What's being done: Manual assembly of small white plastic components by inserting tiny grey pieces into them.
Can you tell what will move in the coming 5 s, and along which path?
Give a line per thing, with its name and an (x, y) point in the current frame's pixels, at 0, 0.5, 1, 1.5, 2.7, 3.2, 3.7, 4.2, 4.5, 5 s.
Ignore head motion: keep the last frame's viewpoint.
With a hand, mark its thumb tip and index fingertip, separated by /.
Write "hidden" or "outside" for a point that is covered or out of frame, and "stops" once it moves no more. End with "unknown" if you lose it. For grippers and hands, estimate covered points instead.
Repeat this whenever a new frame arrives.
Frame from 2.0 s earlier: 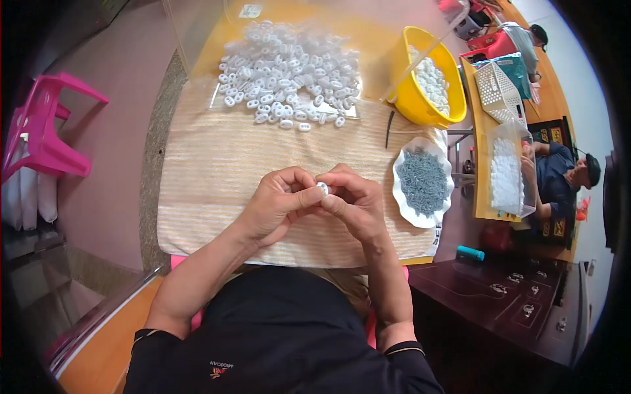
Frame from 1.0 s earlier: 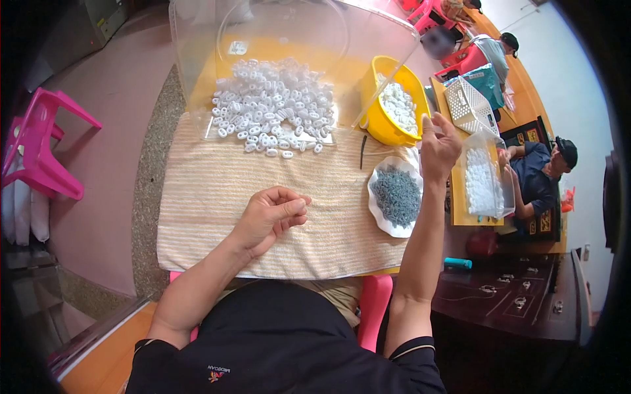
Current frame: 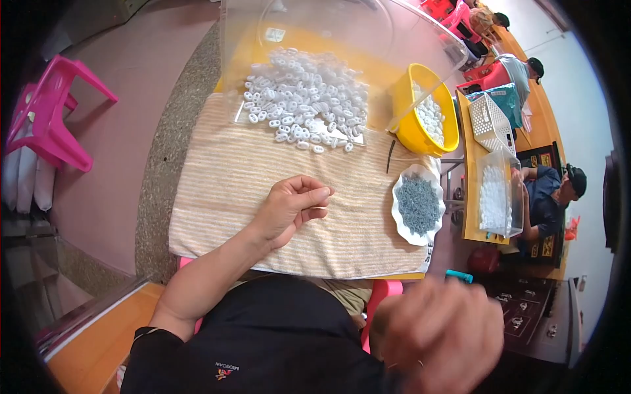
white oval plastic shell: hidden hidden hidden hidden hidden hidden (345, 138) (326, 180) (325, 182) (331, 195)
white oval plastic piece with holes: (349, 147) (347, 149) (345, 151) (338, 160) stops
right hand: (431, 374)/(420, 381) (353, 153)/(358, 144) (356, 156)/(358, 152) (354, 163)/(357, 156) (341, 151)/(344, 148) (350, 140)/(352, 138) (348, 136)/(350, 137) (330, 181)/(330, 176) (327, 190)/(328, 179) (346, 203)/(350, 194)

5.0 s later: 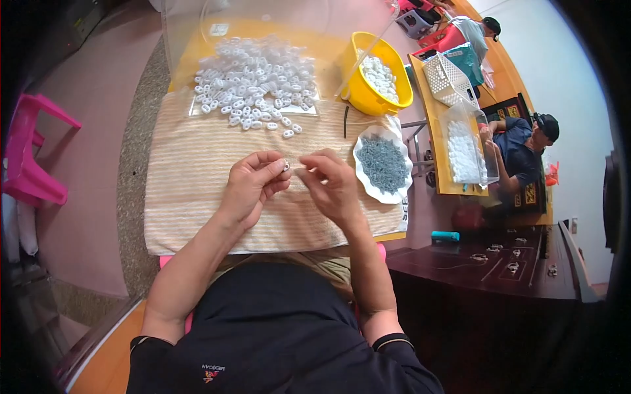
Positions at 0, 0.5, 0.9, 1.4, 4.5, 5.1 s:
right hand: (303, 171)/(304, 161) (373, 169)/(374, 159) (371, 167)/(372, 162) (368, 164)/(368, 163) (378, 161)/(379, 161) (330, 180)/(326, 184)

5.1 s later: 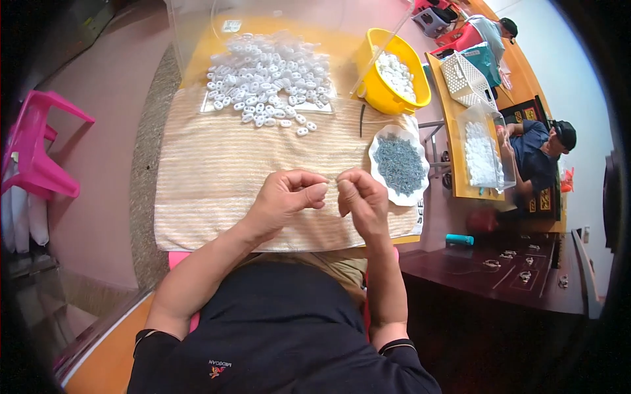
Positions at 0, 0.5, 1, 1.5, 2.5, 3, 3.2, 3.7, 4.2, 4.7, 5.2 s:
tiny grey insert: (336, 181) (321, 177) (319, 176) (319, 177) (316, 177) (318, 175) (319, 173) (318, 175) (318, 175) hidden hidden
left hand: (321, 186)/(326, 182) (316, 178)/(322, 186) (315, 177)/(316, 187) (316, 178)/(315, 188) (314, 174)/(315, 185) (314, 176)/(314, 182) (315, 180)/(314, 184) (314, 179)/(312, 183) (312, 173)/(309, 187) (311, 174)/(307, 197) (311, 175)/(302, 184)
right hand: (344, 180)/(340, 184) (325, 179)/(321, 181) (323, 178)/(318, 183) (323, 180)/(319, 184) (320, 182)/(320, 176) (321, 180)/(322, 174) (325, 178)/(322, 175) (323, 179)/(324, 174) (322, 179)/(322, 174) (317, 193)/(318, 189) (334, 170)/(336, 165)

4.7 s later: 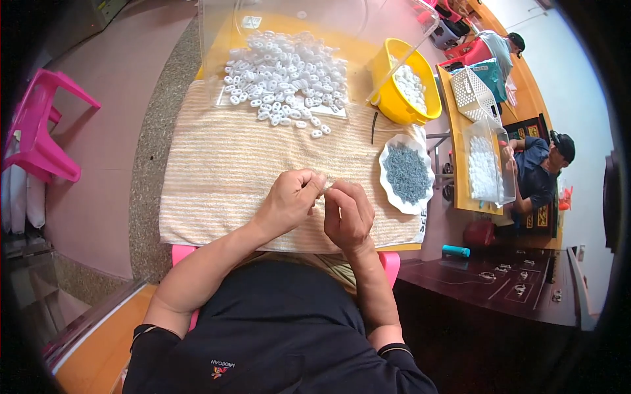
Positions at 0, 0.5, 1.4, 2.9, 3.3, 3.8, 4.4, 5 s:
tiny grey insert: hidden hidden (344, 170) (331, 185) (331, 186) (330, 186) (329, 187) hidden
left hand: (324, 176)/(318, 198) (324, 177)/(314, 185) (312, 173)/(315, 168) (325, 185)/(326, 180) stops
right hand: (329, 195)/(331, 191) (345, 174)/(348, 169) (347, 172)/(346, 171) (334, 188)/(330, 185) (337, 185)/(332, 184) (335, 186)/(331, 186) (333, 187)/(330, 190) (330, 185)/(326, 187)

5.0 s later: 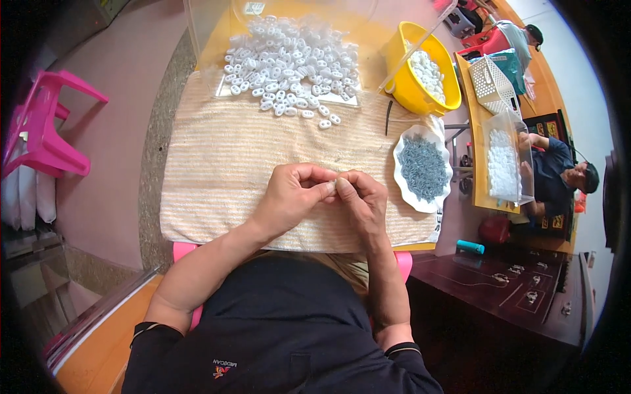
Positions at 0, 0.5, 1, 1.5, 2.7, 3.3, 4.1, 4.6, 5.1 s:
white oval plastic shell: (334, 183) (335, 172) (321, 162) (320, 161) (322, 162) (322, 163) (322, 165) stops
white oval plastic piece with holes: (335, 119) (335, 119) (335, 119) (333, 125) (349, 150) (341, 155) (337, 159) (335, 162) (332, 164)
left hand: (332, 185)/(336, 179) (330, 177)/(334, 169) (319, 164)/(322, 155) (318, 163)/(321, 156) (318, 164)/(320, 158) (319, 165)/(320, 160) (317, 165)/(321, 158) (317, 168)/(321, 161) (318, 170)/(321, 163)
right hand: (339, 181)/(334, 183) (346, 169)/(340, 167) (343, 123)/(341, 114) (341, 128)/(346, 126) (348, 156)/(345, 145) (343, 161)/(341, 146) (340, 168)/(337, 150) (339, 171)/(334, 152) (338, 173)/(332, 154)

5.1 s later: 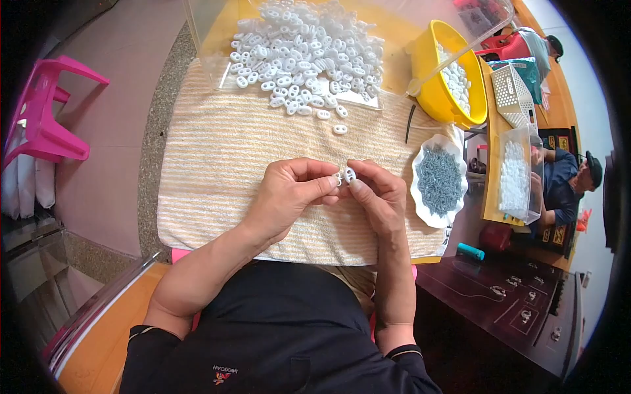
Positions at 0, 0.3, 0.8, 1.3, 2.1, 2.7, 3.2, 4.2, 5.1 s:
white oval plastic shell: (337, 179) (337, 180) (338, 180) (340, 180) (346, 189) (349, 191) (435, 146) hidden hidden
white oval plastic piece with holes: (349, 175) (346, 177) (346, 178) (348, 180) (349, 189) (350, 191) (435, 146) hidden hidden
left hand: (332, 180)/(336, 172) (332, 180)/(338, 172) (335, 181)/(338, 173) (335, 181)/(337, 175) (341, 187)/(342, 181) (345, 191)/(343, 191) (335, 171)/(339, 170) (318, 153)/(320, 151) (319, 155)/(322, 152)
right hand: (354, 184)/(349, 162) (351, 186)/(346, 165) (348, 188)/(344, 168) (348, 189)/(345, 168) (351, 198)/(346, 177) (347, 204)/(345, 180) (435, 144)/(436, 140) (347, 133)/(348, 124) (368, 109)/(370, 101)

